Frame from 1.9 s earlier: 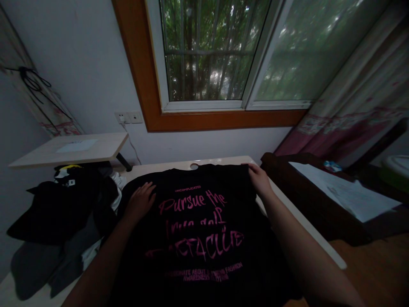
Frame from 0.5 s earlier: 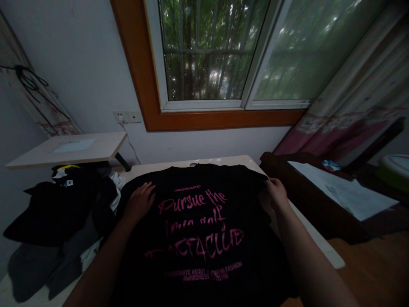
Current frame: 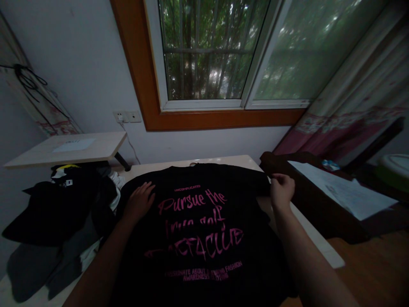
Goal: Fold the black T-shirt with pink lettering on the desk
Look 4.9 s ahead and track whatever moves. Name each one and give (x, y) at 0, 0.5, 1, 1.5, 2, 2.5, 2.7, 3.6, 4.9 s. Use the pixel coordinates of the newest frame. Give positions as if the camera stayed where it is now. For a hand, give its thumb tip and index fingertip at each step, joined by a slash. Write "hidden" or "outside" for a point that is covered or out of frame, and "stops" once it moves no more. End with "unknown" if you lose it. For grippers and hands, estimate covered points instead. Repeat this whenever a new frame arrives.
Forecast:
left hand: (153, 194)/(155, 187) (153, 194)/(154, 186) (150, 188)/(151, 181) (147, 173)/(148, 170) unknown
right hand: (272, 180)/(272, 176) (215, 185)/(214, 179) (219, 179)/(220, 172) (221, 175)/(222, 169) (222, 175)/(222, 169) (215, 176)/(214, 170) (202, 177)/(201, 168) (232, 184)/(230, 180) (256, 206)/(252, 199)

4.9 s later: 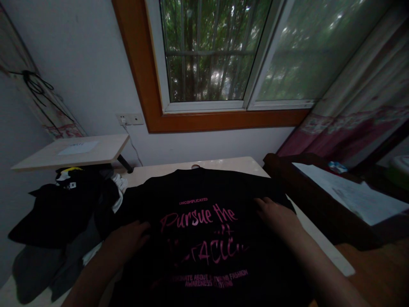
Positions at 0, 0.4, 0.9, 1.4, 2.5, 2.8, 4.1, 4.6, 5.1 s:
black T-shirt with pink lettering: (201, 240) (200, 239) (200, 237) (199, 237) (199, 238) (199, 238) (199, 239) (199, 235) (199, 230)
left hand: (145, 235)/(149, 232) (181, 193)/(179, 184) (183, 185)/(181, 175) (176, 186)/(174, 177) (170, 189)/(170, 180) (170, 189)/(170, 180) (165, 186)/(166, 182) (151, 180)/(152, 178) (157, 169)/(156, 165)
right hand: (259, 209)/(255, 202) (206, 189)/(205, 181) (200, 180)/(200, 172) (218, 181)/(216, 175) (267, 180)/(272, 177) (267, 174)/(272, 172) (242, 189)/(240, 186) (233, 178)/(231, 173) (231, 167)/(232, 163)

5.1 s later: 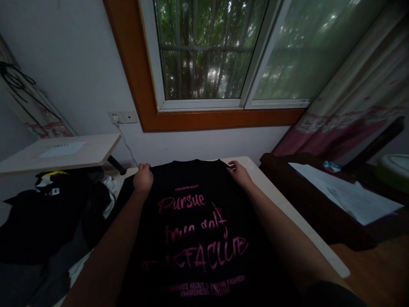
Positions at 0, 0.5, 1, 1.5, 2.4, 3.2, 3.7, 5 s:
left hand: (150, 171)/(150, 167) (176, 201)/(177, 191) (172, 205)/(174, 194) unknown
right hand: (229, 169)/(229, 164) (233, 204)/(229, 193) (221, 197)/(219, 184) (215, 182)/(216, 173) (212, 175)/(215, 168) (221, 187)/(219, 179) (217, 186)/(216, 177) (210, 183)/(210, 174)

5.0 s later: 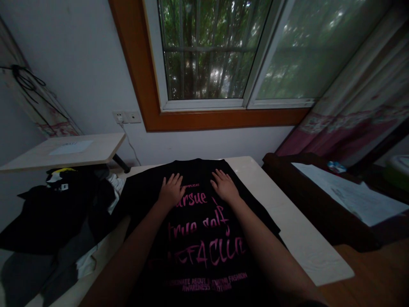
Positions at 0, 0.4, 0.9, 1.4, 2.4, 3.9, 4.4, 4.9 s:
left hand: (184, 187)/(182, 178) (176, 193)/(175, 182) (165, 192)/(162, 182) (165, 192)/(162, 182) (165, 193)/(163, 183) (167, 193)/(166, 184) (133, 188)/(136, 180) (131, 195)/(125, 184)
right hand: (212, 181)/(212, 173) (219, 183)/(219, 175) (222, 183)/(222, 176) (199, 186)/(203, 176) (219, 184)/(223, 175) stops

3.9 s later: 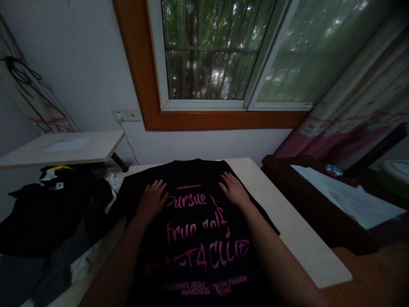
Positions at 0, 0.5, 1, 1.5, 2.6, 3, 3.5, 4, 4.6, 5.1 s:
left hand: (166, 193)/(166, 184) (132, 187)/(135, 180) (130, 195)/(123, 183) (155, 197)/(161, 187) (148, 198)/(151, 192) (148, 199)/(151, 192) (150, 199)/(152, 193) (147, 202)/(150, 195) (137, 221)/(146, 204) (133, 219)/(143, 204)

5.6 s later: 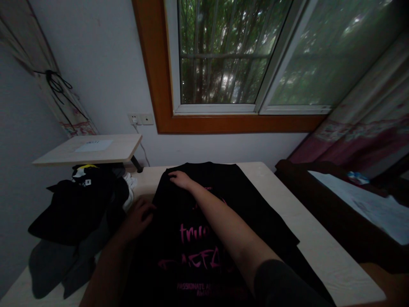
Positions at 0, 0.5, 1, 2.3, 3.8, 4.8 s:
black T-shirt with pink lettering: (210, 240) (211, 239) (211, 240) (212, 238) (208, 225) (206, 224)
left hand: (152, 214)/(156, 210) (150, 209)/(155, 202) (149, 208)/(156, 199) (165, 181)/(163, 174) (157, 187)/(158, 180) (150, 200)/(146, 189)
right hand: (171, 180)/(167, 175) (165, 182)/(161, 172) (177, 186)/(177, 174) (246, 184)/(244, 179) (253, 186)/(250, 182) (255, 192)/(259, 184)

